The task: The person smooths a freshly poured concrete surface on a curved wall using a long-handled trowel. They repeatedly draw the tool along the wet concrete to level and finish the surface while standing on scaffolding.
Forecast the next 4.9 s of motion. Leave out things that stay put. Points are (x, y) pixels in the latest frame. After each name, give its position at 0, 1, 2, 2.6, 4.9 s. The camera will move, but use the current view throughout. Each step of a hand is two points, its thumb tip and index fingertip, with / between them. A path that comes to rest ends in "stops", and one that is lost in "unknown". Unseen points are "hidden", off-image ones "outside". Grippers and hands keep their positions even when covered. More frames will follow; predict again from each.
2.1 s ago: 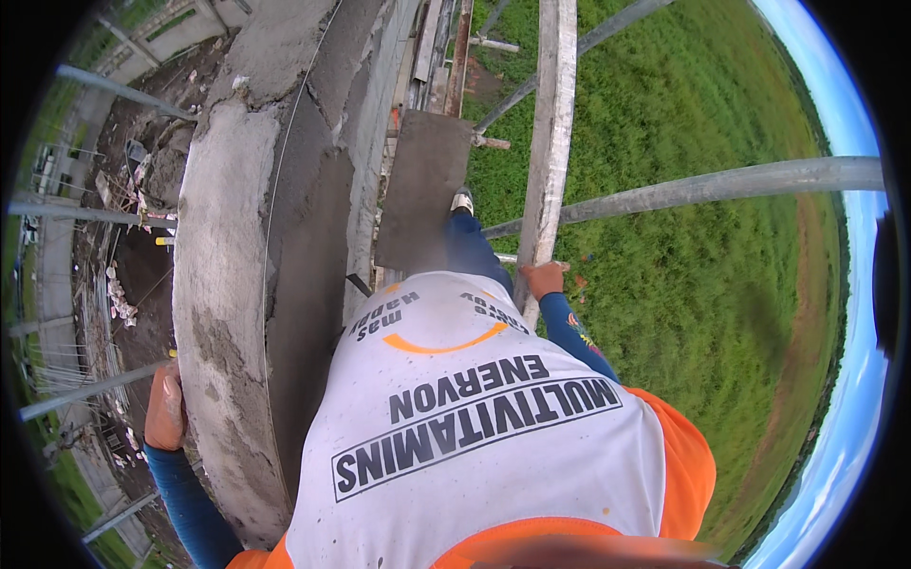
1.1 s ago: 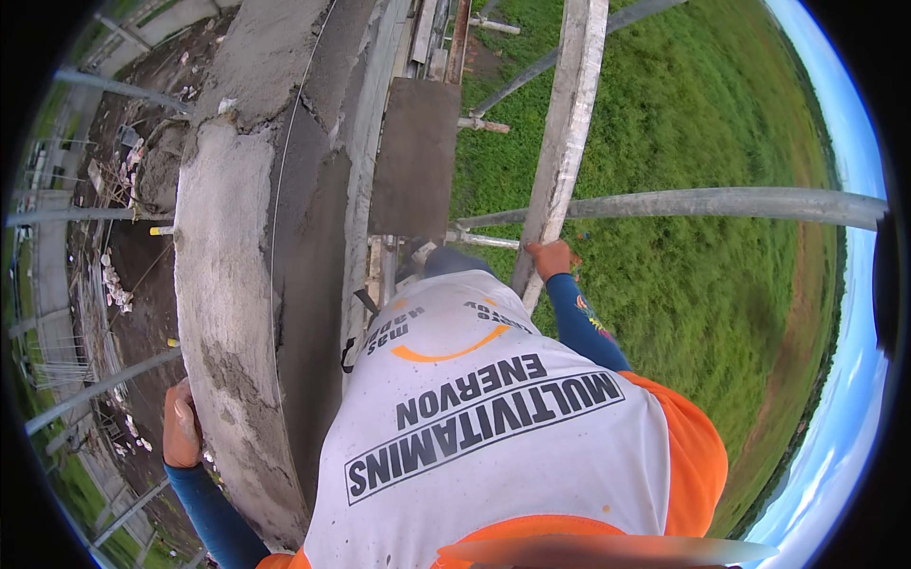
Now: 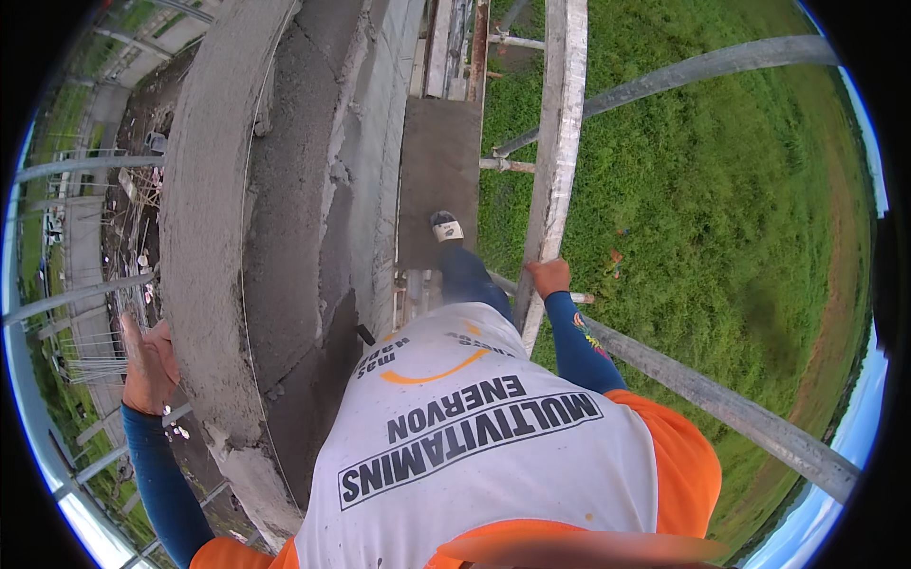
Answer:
long cement-stained screed board: (561, 121) (596, 62) outside outside outside
left hand: (123, 317)/(175, 337) (158, 93)/(196, 135) outside/(247, 16) outside/(230, 19) unknown
right hand: (527, 264)/(544, 266) (558, 183)/(577, 192) (557, 60)/(574, 72) (539, 10)/(554, 22) outside

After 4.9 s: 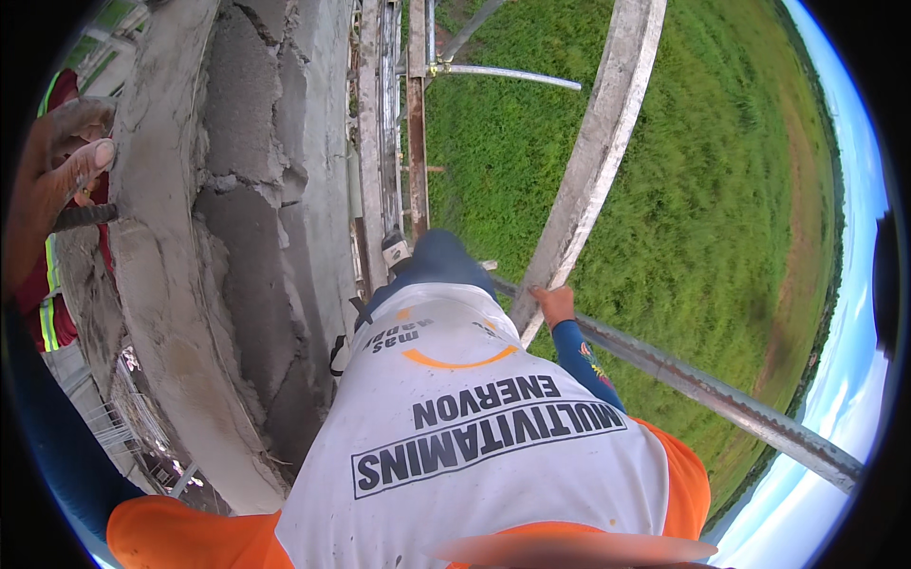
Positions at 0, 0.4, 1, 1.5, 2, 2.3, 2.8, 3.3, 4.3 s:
long cement-stained screed board: (605, 135) (614, 97) (633, 89) (627, 124) (583, 72) (554, 9) outside outside outside
right hand: (532, 287)/(536, 284) (530, 295)/(534, 288) (526, 299)/(536, 292) (522, 302)/(532, 295) (516, 249)/(528, 246) (514, 166)/(525, 166) outside/(526, 5) (513, 24)/(539, 31) (514, 73)/(539, 83)

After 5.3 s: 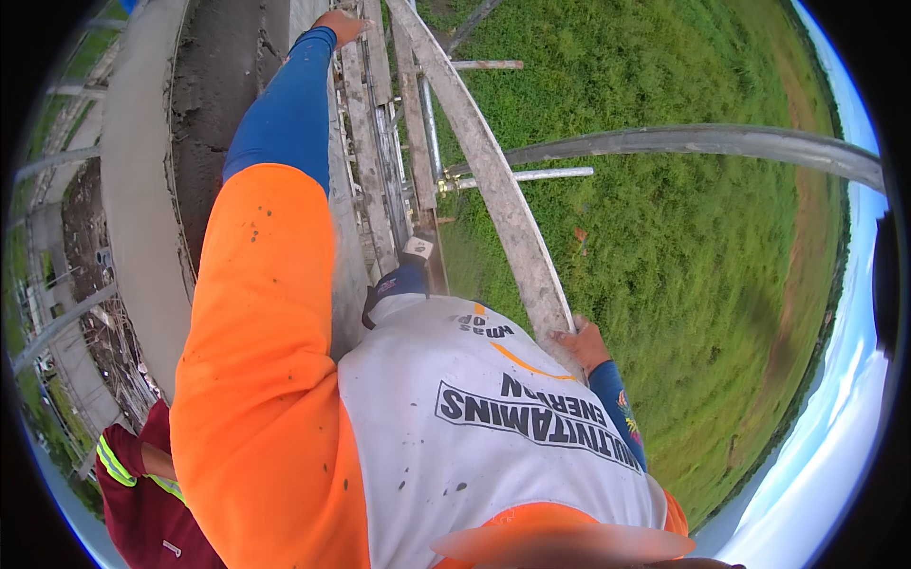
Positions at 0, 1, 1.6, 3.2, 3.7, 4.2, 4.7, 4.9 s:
long cement-stained screed board: (481, 156) (470, 142) (458, 131) (437, 78) (452, 61) outside outside outside
left hand: (366, 26)/(347, 33) (540, 69)/(537, 34) (658, 174)/(658, 151) (473, 176)/(489, 171) (487, 135)/(502, 128) outside outside/(468, 0) outside
right hand: (552, 334)/(559, 325) (549, 338)/(564, 329) (548, 344)/(557, 338) (548, 370)/(564, 369) (571, 370)/(586, 364) (500, 139)/(527, 138) outside outside

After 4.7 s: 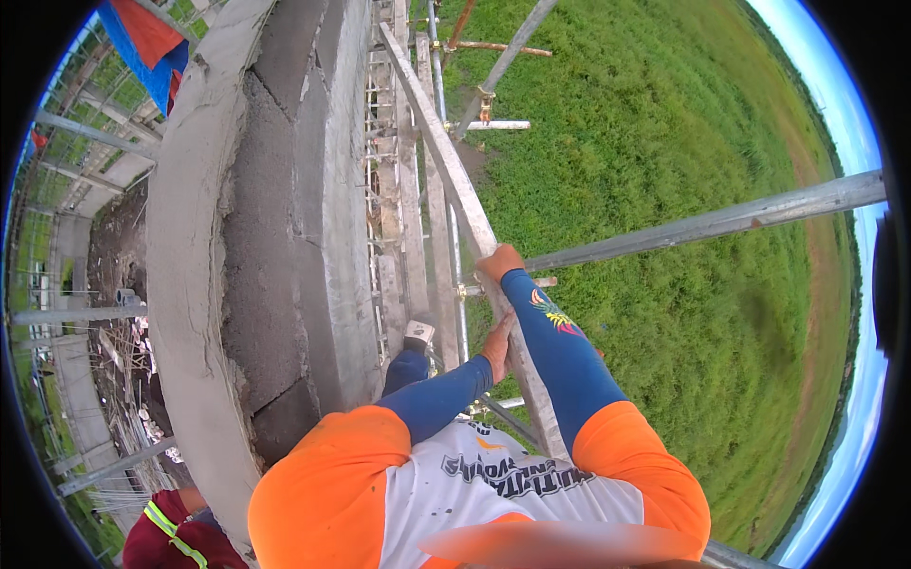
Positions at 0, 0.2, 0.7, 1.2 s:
long cement-stained screed board: (480, 235) (487, 228) (488, 255) (418, 172)
left hand: (507, 305)/(526, 313) (526, 307)/(530, 307) (508, 258)/(500, 257) (424, 146)/(426, 151)
right hand: (480, 262)/(497, 257) (483, 247)/(500, 243) (626, 249)/(631, 212) (668, 239)/(668, 238)

